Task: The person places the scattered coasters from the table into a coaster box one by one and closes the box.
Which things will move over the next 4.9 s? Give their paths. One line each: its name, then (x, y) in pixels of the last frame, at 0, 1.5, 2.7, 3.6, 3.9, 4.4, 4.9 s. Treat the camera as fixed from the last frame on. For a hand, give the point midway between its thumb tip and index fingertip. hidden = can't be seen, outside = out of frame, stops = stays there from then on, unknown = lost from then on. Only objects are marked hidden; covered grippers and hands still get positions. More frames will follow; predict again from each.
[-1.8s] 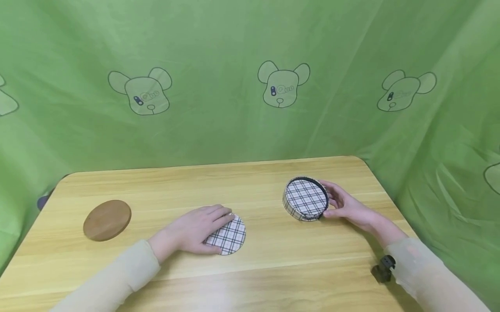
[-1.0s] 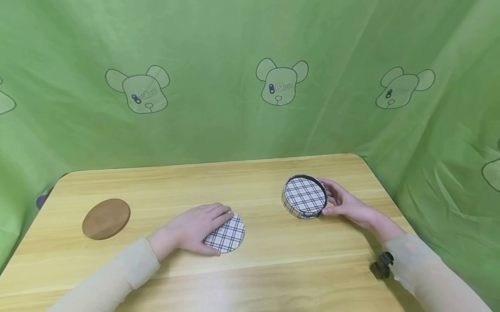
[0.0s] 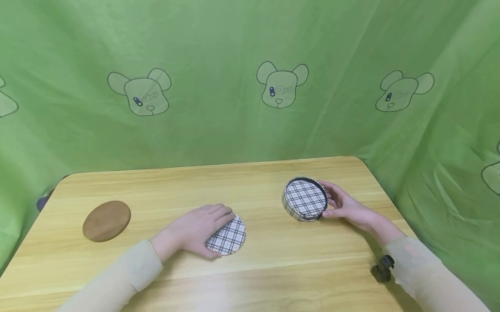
round plaid coaster: (226, 235) (251, 220) (271, 207) (290, 202) (297, 200) (306, 198) (309, 197)
left hand: (241, 233) (266, 218) (285, 206) (303, 200) (308, 198) (316, 196) (319, 194)

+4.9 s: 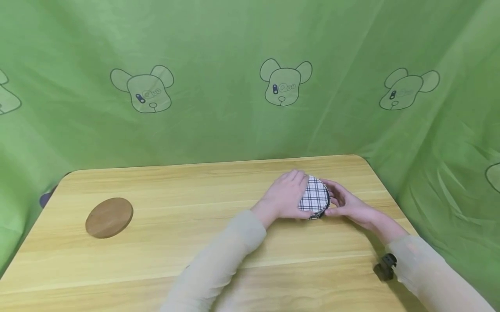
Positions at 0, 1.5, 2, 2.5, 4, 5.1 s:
left hand: (322, 193) (324, 195) (323, 194) (322, 194) (297, 191) (263, 190)

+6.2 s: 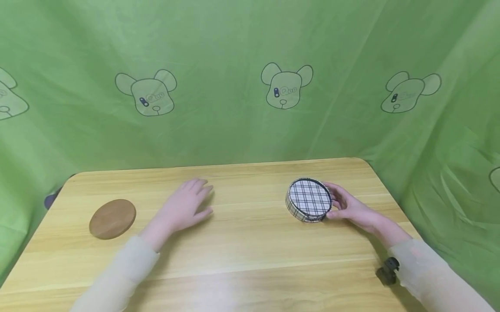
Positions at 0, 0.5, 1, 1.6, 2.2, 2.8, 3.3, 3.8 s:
left hand: (225, 197) (205, 201) (187, 205) (168, 210) (151, 213) (137, 216) (131, 218) (130, 217)

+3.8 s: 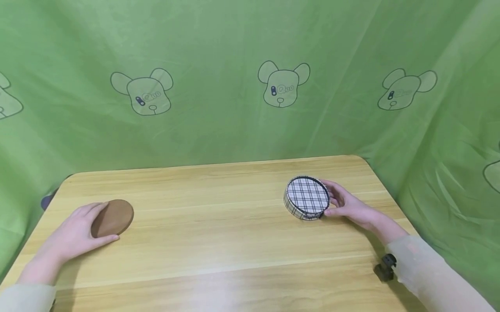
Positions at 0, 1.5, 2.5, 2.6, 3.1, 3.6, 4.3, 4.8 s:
round brown lid: (112, 219) (127, 217) (156, 212) (159, 211) (172, 208) (191, 204) (216, 201) (230, 200)
left hand: (128, 218) (141, 215) (168, 209) (170, 209) (183, 205) (202, 202) (226, 197) (240, 197)

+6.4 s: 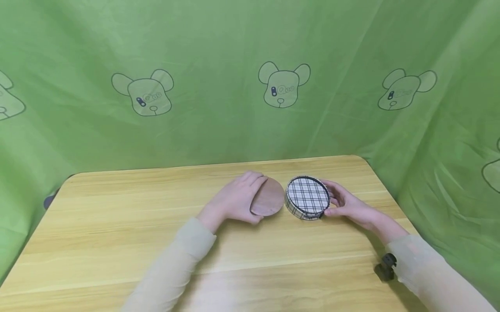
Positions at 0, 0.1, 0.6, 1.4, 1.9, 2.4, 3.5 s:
round brown lid: (266, 197) (268, 197) (280, 199) (298, 198) (308, 196) (314, 195) (313, 195)
left hand: (277, 196) (279, 196) (290, 198) (307, 199) (316, 195) (322, 195) (322, 196)

